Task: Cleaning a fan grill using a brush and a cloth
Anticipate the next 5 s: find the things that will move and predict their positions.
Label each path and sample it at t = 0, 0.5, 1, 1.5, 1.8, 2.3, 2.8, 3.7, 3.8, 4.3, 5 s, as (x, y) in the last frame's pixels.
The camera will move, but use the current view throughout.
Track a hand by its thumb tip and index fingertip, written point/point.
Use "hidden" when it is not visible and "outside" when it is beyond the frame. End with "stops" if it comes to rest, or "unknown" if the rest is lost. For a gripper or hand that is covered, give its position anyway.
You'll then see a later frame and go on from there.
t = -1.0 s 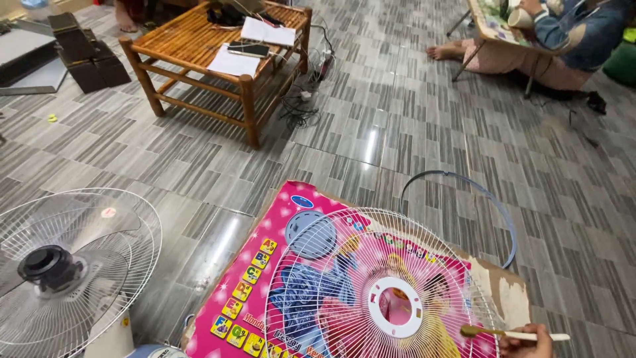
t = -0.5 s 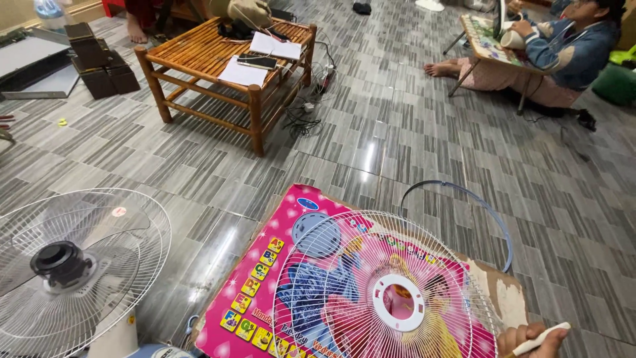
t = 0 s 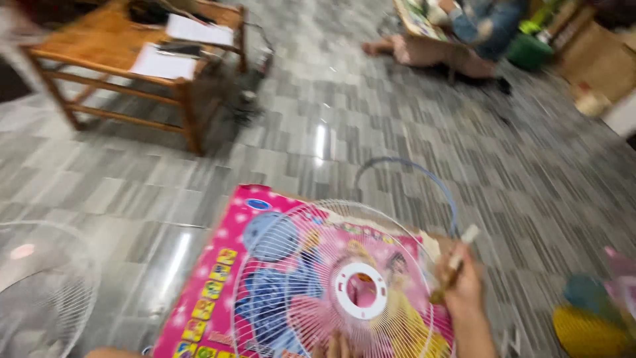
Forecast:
cream-handled cleaning brush: (454, 265) (455, 292) (463, 302) (466, 301) (458, 309) (462, 315) (445, 328) (472, 302) (477, 297) (482, 292) (478, 298)
left hand: (358, 348)/(346, 338) outside outside outside outside outside outside outside outside outside outside
right hand: (463, 252)/(456, 255) (462, 275)/(452, 284) (461, 290)/(456, 298) (457, 293)/(457, 299) (446, 302)/(448, 309) (456, 303)/(455, 319) (439, 315)/(443, 320) (473, 280)/(467, 294) (487, 276)/(477, 293) (497, 273)/(482, 291) (483, 277)/(479, 299)

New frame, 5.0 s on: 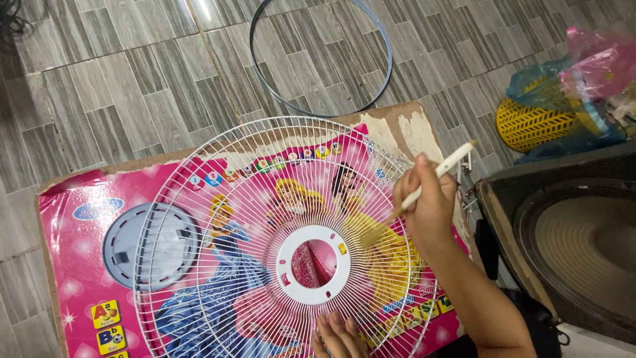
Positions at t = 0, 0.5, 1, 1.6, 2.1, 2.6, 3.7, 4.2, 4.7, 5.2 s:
cream-handled cleaning brush: (417, 193) (389, 248) (389, 246) (421, 219) (400, 245) (437, 191) (455, 195) (386, 210) (312, 240) (312, 261)
left hand: (349, 319)/(347, 314) (347, 320)/(335, 317) (340, 324)/(348, 313) (338, 324)/(345, 322) (339, 328)/(341, 323) (349, 333)/(341, 322) (351, 321)/(343, 324) (359, 307)/(342, 308) (368, 310)/(350, 315) (368, 314)/(352, 323)
right hand: (420, 163)/(418, 195) (375, 233)/(387, 246) (381, 224)/(381, 228) (400, 212)/(403, 216) (390, 221)/(391, 228) (421, 175)/(418, 188) (444, 174)/(448, 190) (399, 194)/(387, 197) (300, 227)/(307, 244) (310, 255)/(309, 263)

